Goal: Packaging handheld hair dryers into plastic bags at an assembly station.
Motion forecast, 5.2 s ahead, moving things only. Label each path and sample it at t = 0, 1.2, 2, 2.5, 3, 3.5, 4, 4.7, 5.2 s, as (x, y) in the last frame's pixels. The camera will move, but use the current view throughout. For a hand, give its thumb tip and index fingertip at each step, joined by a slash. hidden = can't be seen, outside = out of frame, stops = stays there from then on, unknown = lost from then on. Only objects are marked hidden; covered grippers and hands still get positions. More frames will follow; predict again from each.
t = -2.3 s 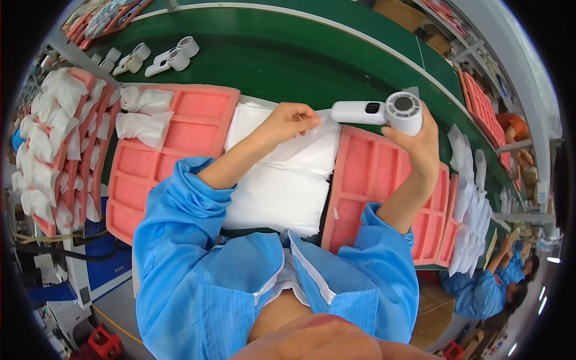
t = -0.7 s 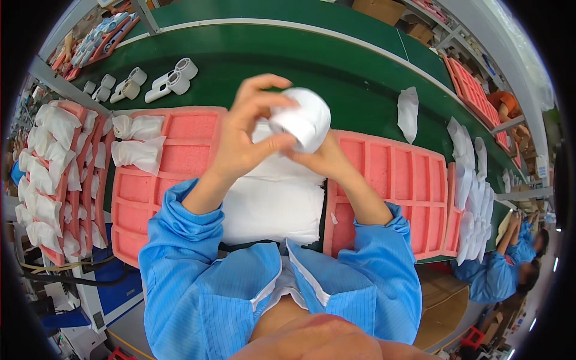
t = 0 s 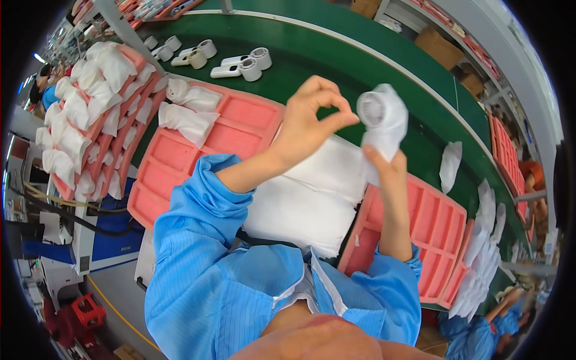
white handheld hair dryer: (382, 121) (368, 119) (458, 170) stops
white handheld hair dryer: (238, 70) (238, 70) (392, 135) (460, 174) (408, 150) (402, 145) (398, 140) (400, 123) (417, 130)
white handheld hair dryer: (248, 60) (248, 60) (248, 60) (248, 60) (248, 60) (248, 60) (248, 60) (248, 60) (299, 75)
translucent white plastic bag: (384, 126) (368, 119) (458, 170) stops
translucent white plastic bag: hidden (324, 161) (324, 161) (330, 172) (351, 133) (362, 128) (354, 126) (378, 116) (414, 129)
left hand: (348, 119)/(344, 112) (315, 81)/(303, 69) (371, 148)/(370, 115) (353, 167)/(348, 168) (352, 123)/(351, 128) (359, 165)/(367, 155) (348, 144)/(351, 113) (352, 113)/(341, 108) (317, 85)/(307, 69)
right hand: (366, 150)/(371, 141) (374, 145)/(377, 137) (375, 140)/(392, 121) (427, 165)/(441, 145) (369, 157)/(385, 126) (359, 149)/(382, 116) (346, 157)/(365, 121) (356, 146)/(366, 139) (403, 143)/(418, 137)

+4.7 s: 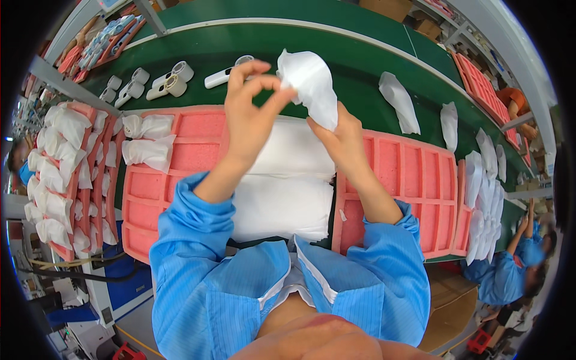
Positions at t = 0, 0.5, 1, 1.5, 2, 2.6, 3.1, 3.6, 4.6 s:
white handheld hair dryer: (312, 87) (371, 87) (392, 99) stops
white handheld hair dryer: (229, 73) (241, 72) (327, 104) (345, 100) (330, 118) (315, 118) (308, 124) (326, 116) (319, 98)
translucent white plastic bag: (312, 87) (370, 87) (392, 99) stops
translucent white plastic bag: hidden (313, 154) (313, 154) (312, 162) (307, 133) (312, 113) (312, 123) (325, 115) (319, 99)
left hand: (291, 93)/(279, 91) (262, 76)/(249, 63) (327, 128)/(322, 104) (317, 147)/(313, 144) (293, 105)/(295, 109) (314, 138)/(313, 133) (305, 130)/(303, 122) (319, 143)/(324, 111) (295, 118)/(290, 109)
right hand: (310, 123)/(320, 113) (367, 104)/(380, 94) (326, 114)/(338, 94) (344, 111)/(355, 90) (325, 139)/(330, 102) (308, 132)/(328, 81) (302, 140)/(316, 88) (309, 126)/(332, 97) (309, 123)/(324, 111)

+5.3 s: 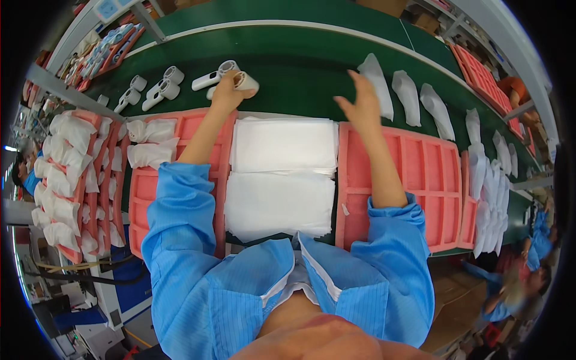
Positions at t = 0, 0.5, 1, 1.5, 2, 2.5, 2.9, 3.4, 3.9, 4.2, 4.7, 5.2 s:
cream handheld hair dryer: (236, 87) (347, 85) (379, 103) (308, 112) (324, 102) (289, 113) (294, 100) (270, 110) (135, 175) (144, 178) (139, 181) (139, 181)
white handheld hair dryer: (215, 76) (215, 76) (215, 76) (215, 76) (215, 76) (215, 76) (215, 76) (215, 76) (215, 76) (215, 76) (260, 75) (323, 95)
translucent white plastic bag: (284, 145) (284, 145) (306, 146) (289, 101) (317, 101) (294, 106) (294, 100) (270, 110) (140, 174) (147, 178) (139, 181) (139, 181)
left hand: (252, 93)/(239, 74) (333, 143)/(325, 119) (314, 130)/(311, 131) (280, 94)/(285, 96) (312, 137)/(316, 115) (296, 129)/(288, 92) (297, 116)/(281, 97) (253, 92)/(248, 79) (118, 164)/(118, 158) (131, 165)/(118, 166) (251, 82)/(253, 66) (295, 102)/(295, 86)
right hand: (340, 97)/(351, 70) (342, 96)/(358, 74) (381, 116)/(389, 88) (309, 129)/(307, 91) (315, 116)/(332, 78) (296, 138)/(299, 107) (315, 121)/(323, 106) (298, 144)/(295, 120) (303, 135)/(297, 120) (312, 122)/(306, 110) (327, 98)/(326, 93) (319, 106)/(329, 83)

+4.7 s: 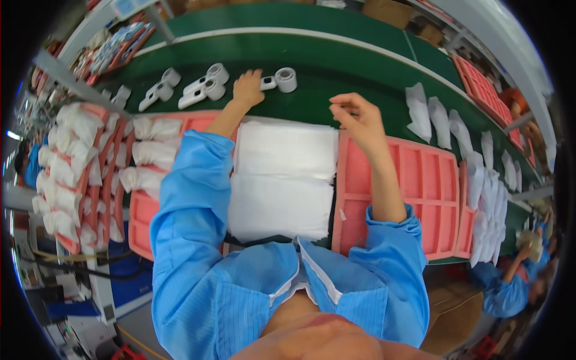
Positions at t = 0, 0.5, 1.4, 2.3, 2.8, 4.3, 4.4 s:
white handheld hair dryer: (272, 82) (332, 104) (366, 117) (313, 114) (286, 116) (381, 103) (381, 103)
white handheld hair dryer: (203, 93) (203, 93) (203, 93) (203, 93) (203, 93) (288, 95) (301, 102)
translucent white plastic bag: (287, 150) (287, 150) (302, 143) (305, 114) (292, 112) (381, 103) (381, 103)
left hand: (260, 89)/(263, 73) (304, 111)/(306, 95) (310, 130)/(309, 133) (311, 149)/(320, 135) (290, 141)/(288, 107) (258, 111)/(263, 94) (268, 113)/(274, 96)
right hand: (336, 109)/(335, 103) (328, 116)/(339, 93) (368, 125)/(376, 97) (308, 130)/(319, 93) (296, 140)/(305, 107) (322, 117)/(330, 92) (321, 120)/(328, 95)

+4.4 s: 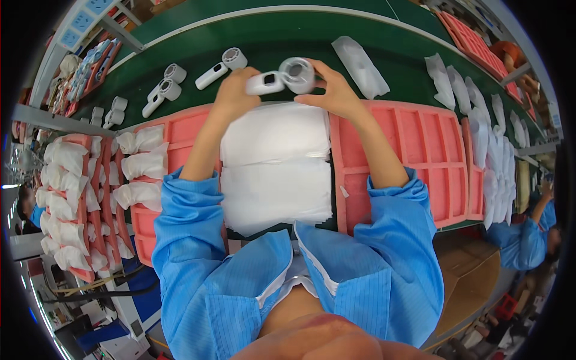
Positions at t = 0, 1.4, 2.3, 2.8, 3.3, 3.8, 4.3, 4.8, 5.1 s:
white handheld hair dryer: (281, 80) (331, 85) (283, 88) (242, 99) (237, 82) (229, 81) (307, 50) (348, 58) (348, 58)
white handheld hair dryer: (222, 67) (222, 67) (222, 67) (222, 67) (222, 67) (222, 67) (222, 67) (222, 67) (251, 63)
translucent white plastic bag: (276, 133) (284, 122) (280, 88) (253, 94) (247, 81) (239, 80) (308, 50) (348, 58) (348, 58)
left hand: (249, 98)/(252, 79) (289, 103)/(288, 106) (298, 126)/(302, 95) (265, 111)/(251, 74) (273, 100)/(251, 86) (275, 103)/(264, 97) (274, 91)/(264, 84) (311, 124)/(307, 121) (303, 118)/(298, 116)
right hand: (306, 95)/(309, 66) (345, 100)/(342, 68) (299, 104)/(304, 57) (285, 121)/(283, 91) (299, 103)/(303, 84) (300, 104)/(305, 85) (331, 80)/(342, 74) (300, 60)/(310, 39) (289, 65)/(293, 45)

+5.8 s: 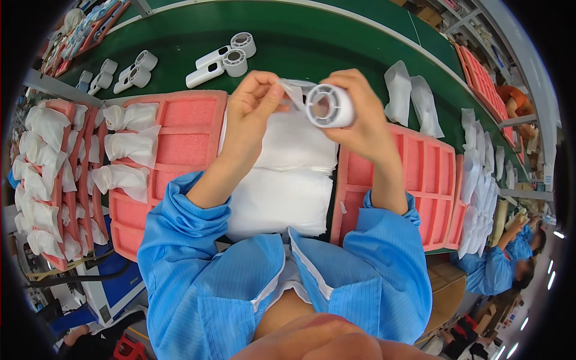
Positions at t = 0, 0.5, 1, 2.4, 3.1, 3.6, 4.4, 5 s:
white handheld hair dryer: (324, 105) (326, 105) (318, 112) (321, 76) (378, 77) stops
white handheld hair dryer: (219, 68) (219, 68) (219, 68) (219, 68) (256, 70) (394, 118) (320, 111) (298, 100)
translucent white plastic bag: (290, 108) (317, 94) (308, 107) (321, 76) (378, 77) stops
translucent white plastic bag: hidden hidden hidden (289, 138) (289, 138) (301, 136) (309, 106) (294, 97)
left hand: (283, 87)/(283, 83) (304, 133)/(320, 126) (299, 117)/(303, 76) (280, 87)/(272, 81) (318, 135)/(314, 131) (309, 121)/(304, 122) (307, 123)/(309, 103) (302, 112)/(296, 71)
right hand: (325, 121)/(327, 78) (306, 120)/(310, 69) (294, 123)/(318, 80) (333, 98)/(342, 91) (267, 73)/(274, 55) (391, 111)/(404, 85) (308, 125)/(306, 82) (298, 125)/(322, 93)

